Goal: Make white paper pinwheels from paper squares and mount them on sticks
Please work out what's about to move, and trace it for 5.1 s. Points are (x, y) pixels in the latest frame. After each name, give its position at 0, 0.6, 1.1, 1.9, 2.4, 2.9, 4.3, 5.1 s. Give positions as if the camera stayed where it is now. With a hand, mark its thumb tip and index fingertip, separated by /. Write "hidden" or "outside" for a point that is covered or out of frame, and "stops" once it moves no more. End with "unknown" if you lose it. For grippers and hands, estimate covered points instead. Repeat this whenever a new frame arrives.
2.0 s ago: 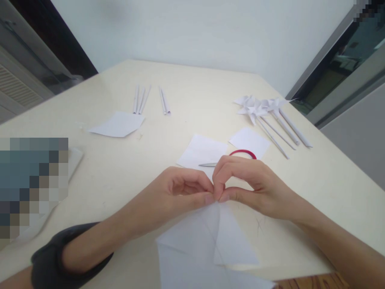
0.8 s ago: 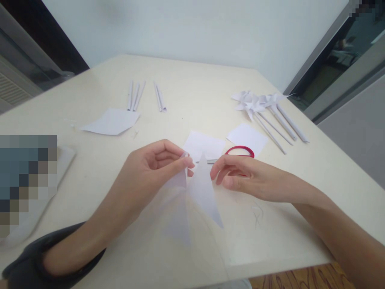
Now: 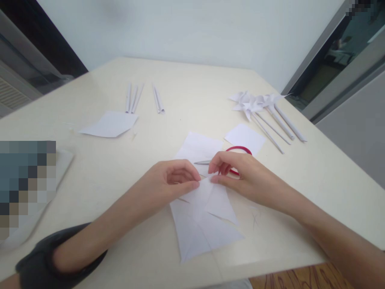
white paper square with diagonal slits: (200, 217) (207, 212) (209, 217) (203, 238) (194, 249) (199, 226) (201, 203) (189, 225)
left hand: (202, 183)/(199, 185) (203, 180)/(203, 184) (206, 183)/(206, 193) (210, 194)/(201, 198) (212, 201)/(205, 202) (202, 186)/(205, 190) (200, 173)/(199, 163) (207, 192)/(209, 196)
right hand: (214, 177)/(212, 177) (211, 176)/(206, 182) (205, 182)/(208, 182) (213, 187)/(212, 191) (217, 194)/(210, 205) (210, 184)/(208, 183) (227, 176)/(212, 188) (213, 199)/(212, 195)

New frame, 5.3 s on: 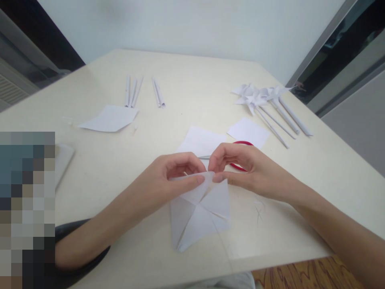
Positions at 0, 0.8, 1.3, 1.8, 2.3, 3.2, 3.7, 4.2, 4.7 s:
white paper square with diagonal slits: (199, 207) (202, 214) (202, 215) (200, 218) (199, 214) (193, 217) (193, 215) (191, 218) (193, 214)
left hand: (209, 178)/(206, 184) (209, 182)/(214, 190) (208, 182)/(210, 193) (205, 186)/(208, 197) (209, 184)/(210, 193) (207, 184)/(207, 193) (210, 184)/(210, 192) (212, 186)/(204, 187) (211, 183)/(207, 183)
right hand: (215, 181)/(213, 176) (212, 186)/(214, 182) (213, 183)/(214, 184) (214, 190)/(212, 188) (215, 184)/(217, 186) (215, 191)/(213, 189) (214, 184)/(213, 185) (209, 187)/(206, 189) (211, 181)/(213, 184)

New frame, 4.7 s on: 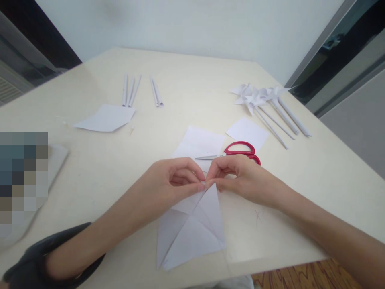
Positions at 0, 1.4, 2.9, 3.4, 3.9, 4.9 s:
white paper square with diagonal slits: (191, 218) (198, 207) (198, 213) (209, 210) (206, 199) (207, 223)
left hand: (210, 185)/(205, 185) (207, 184)/(208, 188) (206, 182)/(207, 184) (204, 174)/(205, 193) (196, 165)/(198, 181) (204, 175)/(207, 183)
right hand: (210, 182)/(211, 186) (212, 178)/(211, 176) (208, 179)/(206, 177) (210, 171)/(205, 175) (217, 168)/(198, 165) (208, 171)/(210, 174)

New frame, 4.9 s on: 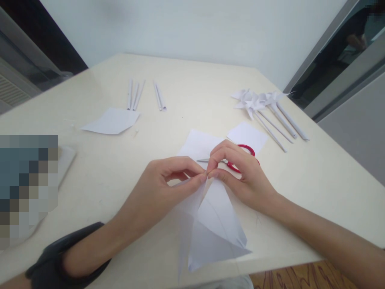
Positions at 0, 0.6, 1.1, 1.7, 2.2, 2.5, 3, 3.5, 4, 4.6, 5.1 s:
white paper square with diagonal slits: (209, 222) (208, 219) (211, 218) (201, 204) (186, 198) (182, 192) (184, 192) (182, 198) (177, 202) (203, 188) (197, 189)
red-handled scissors: (229, 163) (229, 163) (229, 163) (229, 163) (227, 156) (228, 155) (219, 157) (212, 167) (213, 168) (216, 160) (223, 155)
left hand: (206, 177)/(209, 184) (210, 181)/(213, 190) (211, 179)/(218, 187) (209, 178)/(210, 174) (199, 162)/(195, 163) (194, 160)/(192, 159) (191, 160)/(190, 161) (191, 163)/(189, 160) (195, 162)/(192, 164) (191, 162)/(188, 160) (190, 160)/(186, 163)
right hand: (210, 173)/(212, 175) (211, 183)/(214, 179) (211, 174)/(215, 178) (209, 170)/(213, 174) (242, 166)/(243, 166) (240, 161)/(241, 158) (219, 174)/(228, 160) (211, 185)/(216, 176) (205, 189)/(222, 180) (205, 180)/(222, 176) (208, 172)/(219, 169)

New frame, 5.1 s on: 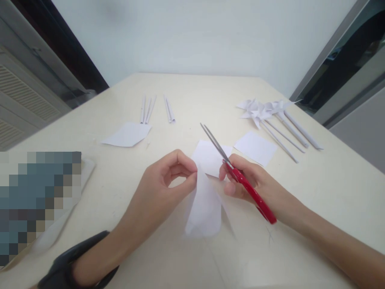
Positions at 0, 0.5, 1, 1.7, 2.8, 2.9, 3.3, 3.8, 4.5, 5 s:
white paper square with diagonal slits: (206, 202) (205, 185) (221, 202) (204, 214) (212, 215) (206, 212) (195, 201) (202, 203) (198, 199) (197, 195)
red-handled scissors: (231, 167) (239, 157) (254, 145) (243, 159) (245, 164) (245, 163) (223, 176) (221, 181) (239, 157) (238, 157)
left hand: (198, 173)/(195, 175) (186, 171)/(191, 163) (192, 153)/(212, 157) (211, 187)/(213, 184) (214, 183)/(211, 190) (211, 180)/(207, 185) (202, 176)/(201, 174) (208, 179)/(208, 177) (198, 170)/(191, 166) (195, 162)/(186, 158)
right hand: (217, 185)/(227, 182) (219, 184)/(229, 179) (230, 179)/(241, 171) (226, 181)/(234, 178) (220, 183)/(232, 178) (224, 176)/(236, 175) (210, 201)/(231, 186) (214, 204)/(228, 191) (227, 173)/(234, 181) (224, 174)/(231, 173)

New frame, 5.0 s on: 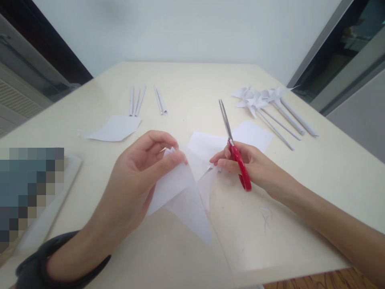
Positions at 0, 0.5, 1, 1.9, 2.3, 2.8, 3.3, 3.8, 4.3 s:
white paper square with diagonal slits: (190, 188) (201, 177) (207, 202) (203, 219) (210, 218) (212, 216) (210, 216) (209, 208) (194, 196)
red-handled scissors: (232, 146) (235, 146) (229, 160) (235, 165) (227, 164) (224, 160) (217, 173) (233, 152) (234, 143)
left hand: (186, 153)/(177, 150) (187, 168)/(185, 145) (205, 180)/(210, 172) (209, 180)/(207, 187) (207, 179)/(207, 178) (200, 171)/(201, 169) (199, 172)/(203, 166) (193, 162)/(192, 166) (188, 159)/(183, 156)
right hand: (218, 165)/(226, 164) (221, 168)/(231, 164) (217, 176)/(222, 173) (216, 182)/(217, 179) (216, 181)/(218, 180) (214, 188)/(229, 172) (217, 191)/(226, 179) (218, 169)/(226, 174) (226, 173)/(233, 165)

